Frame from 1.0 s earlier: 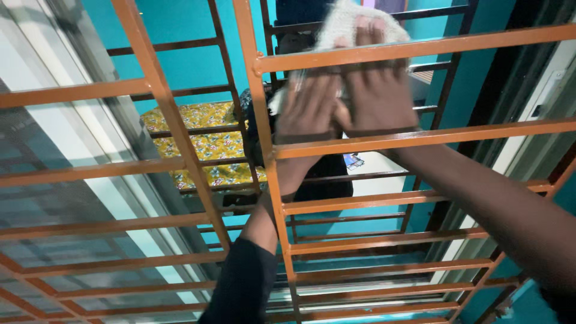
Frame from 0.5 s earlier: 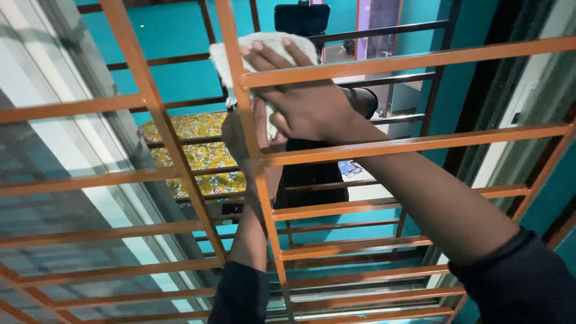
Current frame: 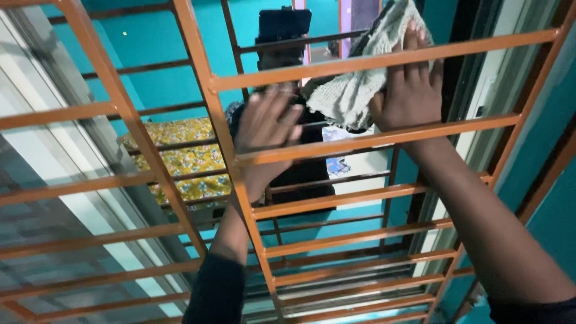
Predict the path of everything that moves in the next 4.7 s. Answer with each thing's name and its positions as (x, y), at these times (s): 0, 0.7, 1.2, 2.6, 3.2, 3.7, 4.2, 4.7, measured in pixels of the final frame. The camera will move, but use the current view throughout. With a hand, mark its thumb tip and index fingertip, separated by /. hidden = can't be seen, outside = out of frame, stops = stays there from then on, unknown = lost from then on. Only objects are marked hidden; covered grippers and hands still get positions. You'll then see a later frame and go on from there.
white cleaning cloth: (373, 72) (298, 86) (306, 84) (303, 56) (399, 78) (409, 101) (304, 107) (398, 127)
left hand: (299, 129)/(299, 108) (310, 220)/(305, 198) (342, 152)/(316, 113) (327, 146)/(292, 104) (385, 168)/(384, 119) (383, 159)/(389, 119) (318, 176)/(309, 164) (408, 172)/(398, 155)
right hand: (381, 92)/(402, 42) (294, 125)/(281, 75) (305, 111)/(293, 73) (292, 92)/(280, 54) (383, 114)/(403, 76) (388, 118)/(424, 98) (295, 127)/(287, 94) (398, 137)/(409, 112)

